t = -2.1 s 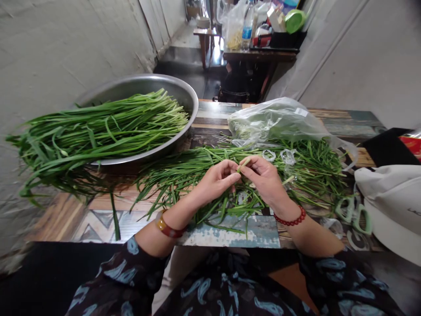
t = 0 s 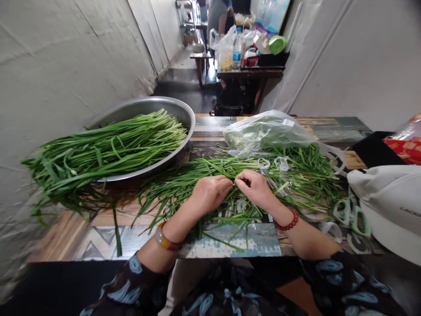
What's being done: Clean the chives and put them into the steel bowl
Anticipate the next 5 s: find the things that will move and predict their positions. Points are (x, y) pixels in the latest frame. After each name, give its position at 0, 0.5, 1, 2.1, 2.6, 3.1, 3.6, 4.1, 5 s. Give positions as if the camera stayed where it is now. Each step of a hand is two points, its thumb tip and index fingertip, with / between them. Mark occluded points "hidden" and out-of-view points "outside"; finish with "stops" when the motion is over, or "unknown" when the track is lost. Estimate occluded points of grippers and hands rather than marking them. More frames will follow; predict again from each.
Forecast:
bunch of green chives: (233, 183) (226, 176) (231, 182) hidden (228, 168) (227, 174) (222, 173) (226, 170) (232, 182)
left hand: (231, 186)/(230, 189) (226, 177)/(227, 183) (231, 183)/(231, 188) unknown
right hand: (238, 180)/(238, 186) (247, 179)/(244, 181) (245, 170)/(247, 173) (244, 177)/(243, 176) (245, 174)/(244, 175) (243, 174)/(242, 170) (248, 177)/(250, 182) (243, 175)/(245, 179) (255, 162)/(255, 168)

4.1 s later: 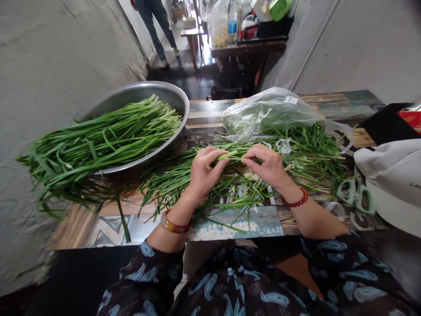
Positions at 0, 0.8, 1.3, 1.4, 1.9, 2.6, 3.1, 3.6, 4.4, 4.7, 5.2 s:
bunch of green chives: (224, 156) (231, 167) (166, 151) (179, 155) (204, 155) (197, 152) (225, 166) (229, 170) (232, 172) (232, 171) (221, 165)
left hand: (226, 157)/(227, 157) (228, 164)/(230, 168) (182, 146)/(182, 142) (185, 150)/(186, 145) (205, 152)/(210, 148) (211, 146)/(211, 150) (234, 166)/(236, 167) (230, 169)/(230, 172) (231, 168)/(229, 172) (231, 167)/(229, 172) (225, 161)/(225, 162)
right hand: (242, 160)/(243, 164) (253, 146)/(254, 152) (252, 152)/(249, 151) (253, 149)/(248, 147) (251, 146)/(248, 148) (275, 139)/(267, 143) (243, 162)/(238, 158) (253, 151)/(247, 151) (260, 143)/(252, 154) (241, 158)/(241, 162) (258, 146)/(255, 157)

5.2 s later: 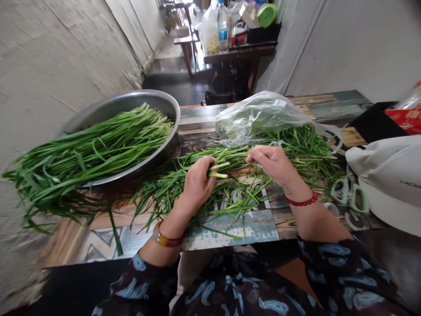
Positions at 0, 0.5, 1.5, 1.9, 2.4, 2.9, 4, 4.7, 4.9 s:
bunch of green chives: (214, 171) (204, 160) (216, 172) (218, 173) (217, 172) (217, 172) (226, 178) stops
left hand: (217, 168)/(218, 168) (209, 159)/(210, 168) (226, 170)/(215, 183) (228, 171)/(217, 184) (224, 171)/(215, 182) (225, 172)/(215, 183) (218, 175)/(222, 178) stops
right hand: (250, 152)/(247, 162) (250, 151)/(245, 152) (240, 161)/(237, 166) (230, 170)/(233, 172) (248, 164)/(254, 173) (241, 165)/(243, 169) (236, 159)/(235, 167) (239, 170)/(242, 173) (239, 178)/(242, 181)

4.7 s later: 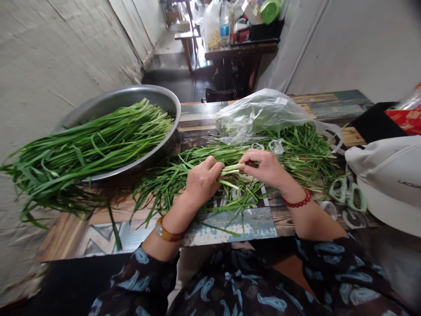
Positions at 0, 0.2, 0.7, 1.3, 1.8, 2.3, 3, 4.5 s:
bunch of green chives: (225, 174) (227, 176) (205, 163) (205, 162) (211, 169) (190, 161) (222, 178) (207, 164)
left hand: (218, 172)/(221, 171) (218, 172)/(222, 174) (212, 158)/(214, 163) (215, 158)/(218, 157) (217, 163)/(216, 157) (203, 153)/(209, 154) (224, 170)/(224, 171) (215, 159)/(212, 167)
right hand: (238, 167)/(241, 171) (239, 175)/(241, 178) (249, 148)/(242, 144) (245, 151)/(243, 157) (240, 159)/(238, 161) (248, 153)/(247, 151) (233, 165)/(231, 167) (242, 152)/(237, 147)

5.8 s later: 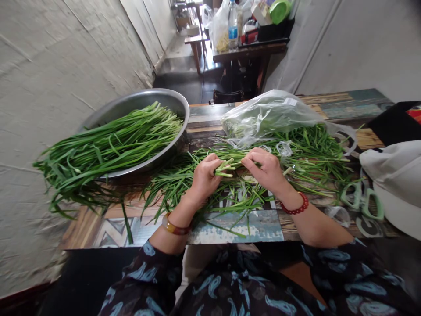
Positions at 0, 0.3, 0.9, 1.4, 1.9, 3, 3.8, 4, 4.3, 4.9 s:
bunch of green chives: (223, 169) (224, 168) (223, 167) (226, 172) (228, 175) (136, 140) (41, 110) hidden hidden (189, 283)
left hand: (225, 166)/(224, 176) (225, 167)/(222, 176) (226, 167)/(225, 171) (226, 169)/(227, 171) (224, 169)/(226, 169) (94, 103)/(131, 116) unknown
right hand: (243, 160)/(246, 169) (234, 166)/(236, 168) (242, 168)/(248, 164) (238, 163)/(240, 169) (256, 148)/(254, 158) (231, 173)/(228, 157) (252, 150)/(251, 139) (209, 173)/(220, 108) (156, 238)/(159, 198) (171, 283)/(177, 285)

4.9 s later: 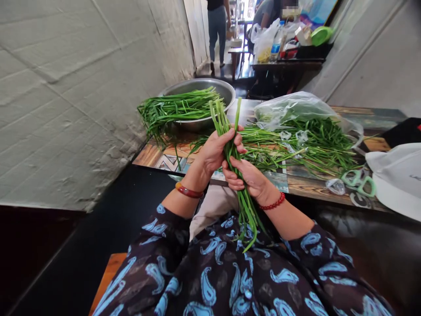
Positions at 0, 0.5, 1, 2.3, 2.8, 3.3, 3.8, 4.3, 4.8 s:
bunch of green chives: (234, 162) (202, 143) (205, 143) (211, 141) (218, 140) (210, 140) (218, 140) (217, 141) (221, 142)
left hand: (237, 124)/(240, 129) (175, 105)/(178, 115) (177, 110)/(180, 115) (186, 112)/(188, 116) (193, 112)/(197, 115) (184, 113)/(185, 117) (196, 111)/(197, 114) (195, 114)/(197, 117) (198, 109)/(201, 113)
right hand: (226, 157)/(224, 168) (260, 193)/(261, 201) (268, 165)/(264, 169) (268, 154)/(262, 156) (247, 159)/(246, 156) (288, 156)/(282, 159) (262, 151)/(258, 150) (267, 155)/(262, 156) (252, 162)/(251, 135)

